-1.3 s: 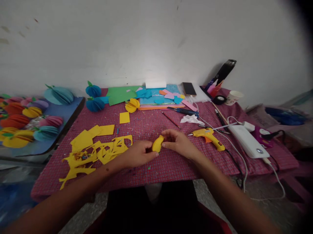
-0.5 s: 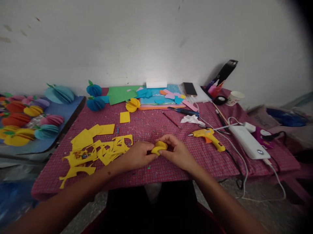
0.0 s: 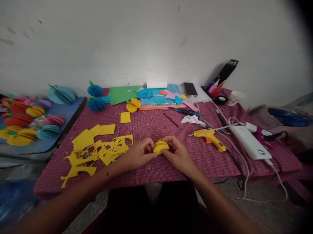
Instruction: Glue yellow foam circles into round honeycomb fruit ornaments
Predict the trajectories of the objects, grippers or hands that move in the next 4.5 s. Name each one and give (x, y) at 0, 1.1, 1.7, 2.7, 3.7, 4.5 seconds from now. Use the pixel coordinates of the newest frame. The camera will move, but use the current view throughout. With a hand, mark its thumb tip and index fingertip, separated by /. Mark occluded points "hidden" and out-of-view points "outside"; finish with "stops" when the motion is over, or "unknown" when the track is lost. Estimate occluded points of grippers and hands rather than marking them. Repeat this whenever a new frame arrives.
left hand: (156, 155)/(154, 151) (156, 150)/(158, 147) (155, 155)/(159, 144) (155, 155)/(158, 145) (155, 157)/(161, 149) (155, 157)/(161, 148)
right hand: (162, 150)/(162, 143) (163, 152)/(161, 141) (162, 154)/(160, 140) (163, 156)/(163, 143) (168, 152)/(168, 157) (169, 152)/(168, 157)

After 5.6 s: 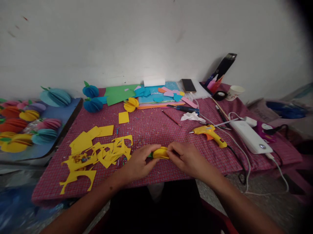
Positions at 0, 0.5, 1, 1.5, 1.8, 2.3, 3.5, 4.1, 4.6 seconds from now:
yellow foam fruit ornament with green stem: (160, 153) (160, 160) (159, 157) (159, 158) (159, 157) (160, 160) (161, 162) (162, 167) (165, 174)
left hand: (155, 159)/(161, 147) (159, 162)/(163, 148) (160, 161)/(162, 153) (158, 162)/(162, 154) (161, 163)/(163, 154) (164, 166)/(165, 158) (165, 169)/(165, 158) (162, 171)/(166, 160) (156, 179)/(168, 163)
right hand: (169, 153)/(168, 157) (168, 154)/(167, 157) (168, 155)/(167, 157) (168, 155)/(168, 158) (169, 154)/(169, 154) (163, 159)/(164, 160) (168, 163)/(168, 165) (163, 161)/(169, 169) (164, 161)/(165, 165)

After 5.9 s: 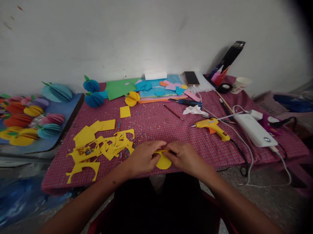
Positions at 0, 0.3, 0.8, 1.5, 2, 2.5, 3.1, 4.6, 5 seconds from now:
left hand: (159, 155)/(166, 148) (160, 155)/(165, 151) (160, 163)/(165, 160) (159, 169)/(163, 166) (160, 169)/(163, 167) (161, 169)/(164, 167) (161, 172)/(164, 168) (143, 170)/(151, 165) (136, 160)/(144, 156)
right hand: (165, 152)/(166, 156) (165, 156)/(164, 156) (168, 162)/(167, 165) (169, 164)/(165, 167) (169, 166)/(164, 166) (169, 165)/(164, 168) (167, 172)/(164, 166) (173, 172)/(168, 157) (164, 167)/(157, 152)

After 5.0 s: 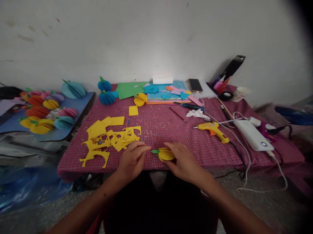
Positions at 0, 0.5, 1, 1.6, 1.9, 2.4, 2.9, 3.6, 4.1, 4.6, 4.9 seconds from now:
yellow foam fruit ornament with green stem: (165, 154) (168, 121) (159, 113) (156, 110) (152, 109) (154, 111) (155, 112) (155, 113) (155, 113) (154, 113) (152, 109)
left hand: (144, 151)/(152, 148) (155, 117)/(153, 111) (161, 114)/(160, 110) (153, 109)/(155, 107) (149, 107)/(151, 106) (152, 109)/(155, 109) (151, 110)/(155, 110) (151, 110)/(155, 110) (150, 111)/(154, 110) (151, 109)/(154, 110) (152, 109)/(152, 108)
right hand: (167, 160)/(162, 146) (172, 120)/(172, 121) (161, 114)/(164, 112) (160, 105)/(157, 108) (156, 112)/(154, 106) (157, 113)/(156, 109) (159, 113)/(158, 110) (160, 114)/(158, 113) (161, 111)/(162, 111) (165, 107)/(166, 108) (159, 110)/(158, 110)

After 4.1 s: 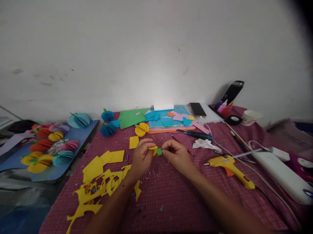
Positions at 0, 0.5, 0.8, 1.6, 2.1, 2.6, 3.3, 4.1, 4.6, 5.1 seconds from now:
yellow foam fruit ornament with green stem: (156, 151) (156, 150) (153, 147) (157, 147) stops
left hand: (151, 147)/(156, 147) (152, 146)/(155, 146) (153, 145)/(153, 144) (150, 142)/(152, 140) (152, 144)/(152, 140) (153, 146)/(150, 139) (152, 144)/(152, 146) (154, 148)/(153, 144) (156, 147)/(151, 141) (158, 149)/(151, 138)
right hand: (162, 151)/(163, 150) (166, 146)/(168, 146) (160, 151)/(159, 148) (165, 142)/(164, 145) (166, 141)/(166, 144) (163, 145)/(165, 143) (166, 148)/(166, 144) (163, 149)/(163, 146) (163, 147)/(163, 145) (166, 143)/(164, 141)

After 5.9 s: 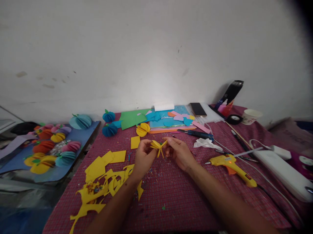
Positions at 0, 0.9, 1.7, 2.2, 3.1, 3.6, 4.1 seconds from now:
left hand: (158, 147)/(153, 144) (156, 146)/(154, 147) (156, 146)/(154, 147) (153, 143)/(150, 146) (153, 143)/(152, 139) (153, 143)/(153, 137) (157, 145)/(154, 136)
right hand: (168, 139)/(165, 143) (164, 151)/(167, 130) (162, 153)/(164, 131) (166, 148)/(163, 137) (161, 153)/(160, 150) (161, 155)/(157, 147) (162, 153)/(159, 150)

